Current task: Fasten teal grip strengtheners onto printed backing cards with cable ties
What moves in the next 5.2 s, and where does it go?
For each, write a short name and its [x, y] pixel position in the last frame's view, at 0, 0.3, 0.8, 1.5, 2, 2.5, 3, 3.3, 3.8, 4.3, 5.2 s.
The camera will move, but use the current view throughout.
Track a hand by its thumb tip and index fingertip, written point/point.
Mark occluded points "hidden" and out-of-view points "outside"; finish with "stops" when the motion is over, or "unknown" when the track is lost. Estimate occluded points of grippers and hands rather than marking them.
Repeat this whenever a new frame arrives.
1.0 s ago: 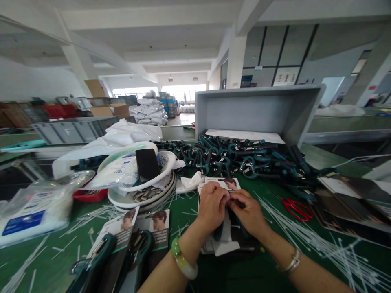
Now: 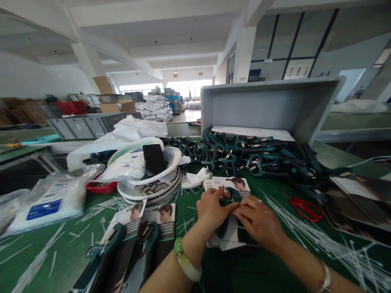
printed backing card: [232, 214] [232, 214] [232, 214] [231, 213] [231, 213] [231, 213] [230, 213] [229, 213] [233, 214] [238, 216] [243, 214]
white cable tie: hidden hidden [203, 200] [222, 213] [221, 214] [222, 213] [222, 209] [223, 210] [226, 214] [226, 213] [230, 219]
left hand: [236, 204]/[228, 199] [235, 201]/[232, 198] [210, 200]/[201, 191] [214, 215]/[219, 213] [214, 213]/[220, 212] [214, 214]/[219, 212] [219, 215]/[224, 208] [223, 213]/[225, 214] [222, 219]/[227, 215] [220, 219]/[219, 218] [225, 213]/[219, 212]
right hand: [238, 210]/[237, 215] [238, 214]/[237, 221] [246, 234]/[244, 232] [223, 214]/[223, 214] [224, 215]/[223, 215] [224, 214]/[223, 215] [224, 213]/[223, 212] [227, 213]/[225, 213] [233, 211]/[231, 217] [233, 211]/[229, 214] [243, 223]/[241, 228]

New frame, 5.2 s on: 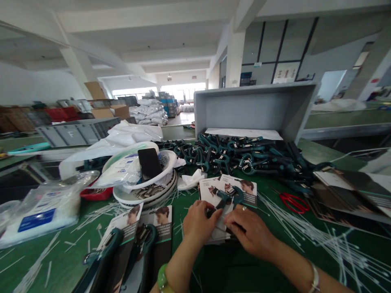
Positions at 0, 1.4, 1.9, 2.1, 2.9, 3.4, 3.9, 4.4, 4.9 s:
teal grip strengthener: [230, 203] [234, 199] [234, 199] [233, 200] [227, 206] [227, 204] [168, 223] [88, 248] [88, 248]
printed backing card: [235, 210] [238, 212] [237, 212] [238, 212] [234, 213] [236, 212] [178, 223] [109, 238] [109, 238]
red-handled scissors: [293, 202] [255, 209] [251, 210] [253, 214] [241, 212] [269, 205] [285, 198] [290, 200] [290, 200]
left hand: [218, 210]/[213, 209] [230, 203]/[230, 208] [230, 203]/[230, 208] [224, 200]/[225, 205] [218, 209]/[213, 208] [213, 211]/[212, 207] unknown
right hand: [234, 217]/[232, 222] [259, 207]/[249, 199] [258, 206]/[247, 201] [258, 212]/[248, 205] [241, 226]/[236, 213] [258, 214]/[254, 207] [280, 192]/[279, 197] unknown

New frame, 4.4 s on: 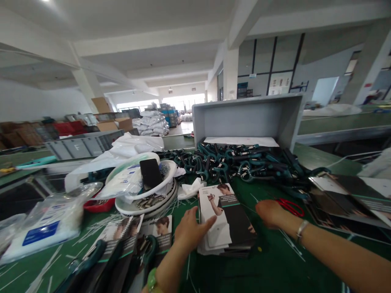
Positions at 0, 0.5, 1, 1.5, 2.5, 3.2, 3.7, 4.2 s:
printed backing card: [224, 215] [219, 214] [218, 208] [218, 195] [227, 196] [220, 197] [222, 198] [228, 210]
white cable tie: hidden [236, 208] [228, 201] [233, 197] [230, 201] [226, 199] [224, 202] hidden
left hand: [210, 217]/[197, 210] [202, 209]/[198, 211] [203, 204]/[198, 204] [212, 194]/[209, 189] [224, 200]/[221, 191] [219, 194]/[219, 192] [219, 198]/[219, 197] [216, 206]/[218, 206]

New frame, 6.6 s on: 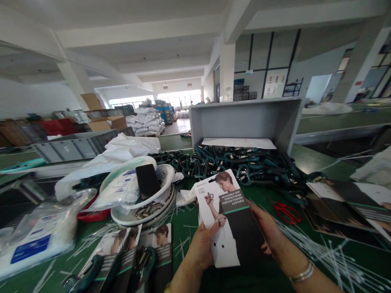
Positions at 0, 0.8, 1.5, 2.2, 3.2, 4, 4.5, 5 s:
printed backing card: [229, 218] [225, 220] [222, 222] [218, 222] [214, 222] [239, 215] stops
white cable tie: hidden hidden [263, 202] [226, 231] hidden [234, 218] [242, 225] [241, 229]
right hand: [247, 201]/[233, 195] [269, 217]/[271, 217] [267, 210]/[269, 219] [240, 233]/[235, 235] [232, 234]/[223, 233] [243, 228]/[239, 216] [252, 227]/[249, 219] [250, 237]/[246, 227]

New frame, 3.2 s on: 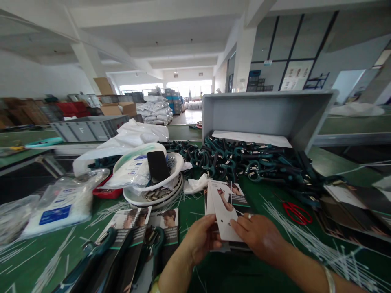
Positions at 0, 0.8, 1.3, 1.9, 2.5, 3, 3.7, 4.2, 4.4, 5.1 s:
printed backing card: [224, 212] [253, 208] [255, 207] [253, 209] [254, 209] [243, 209] [235, 207] [226, 204] [227, 208] [228, 214]
teal grip strengthener: hidden hidden hidden hidden hidden hidden hidden [273, 176] [272, 173] [234, 205]
white cable tie: hidden [246, 210] [254, 217] [253, 221] [255, 222] [240, 207] [210, 206] [196, 206] [197, 209] [204, 205]
left hand: [220, 215]/[224, 216] [240, 207]/[237, 208] [256, 208]/[253, 214] [253, 205]/[250, 212] [258, 212]/[255, 214] [249, 207]/[243, 198] [223, 213]/[217, 204] [210, 216]/[205, 202] [210, 221]/[207, 204] [218, 221]/[213, 205]
right hand: [241, 225]/[232, 223] [256, 220]/[251, 208] [265, 220]/[261, 213] [262, 230]/[258, 220] [265, 229]/[260, 219] [251, 238]/[250, 226] [231, 234]/[227, 224] [274, 178]/[270, 179] [270, 177]/[267, 177] [242, 199]/[239, 197]

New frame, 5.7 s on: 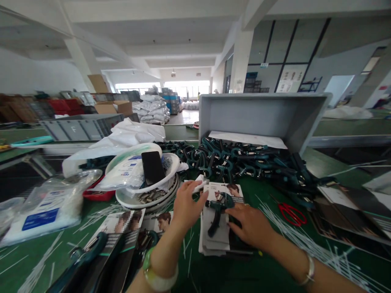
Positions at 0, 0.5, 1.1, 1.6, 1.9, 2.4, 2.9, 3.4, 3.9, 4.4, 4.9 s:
white cable tie: hidden [226, 204] [226, 205] [224, 202] [226, 199] [225, 193] [223, 194] [224, 198] hidden hidden hidden
left hand: [207, 193]/[203, 184] [231, 198]/[232, 198] [225, 203]/[231, 204] [222, 204]/[231, 197] [228, 199]/[228, 201] [223, 194]/[223, 196] [223, 195]/[222, 198] [224, 209]/[222, 198] [224, 205]/[221, 202] [213, 199]/[211, 191] [203, 217]/[205, 214]
right hand: [233, 222]/[226, 213] [229, 212]/[228, 216] [227, 208]/[229, 215] [224, 205]/[231, 211] [225, 205]/[226, 206] [224, 201]/[222, 202] [223, 199]/[221, 199] [228, 198]/[226, 201] [229, 212]/[225, 215] [233, 223]/[225, 219] [225, 226]/[222, 229]

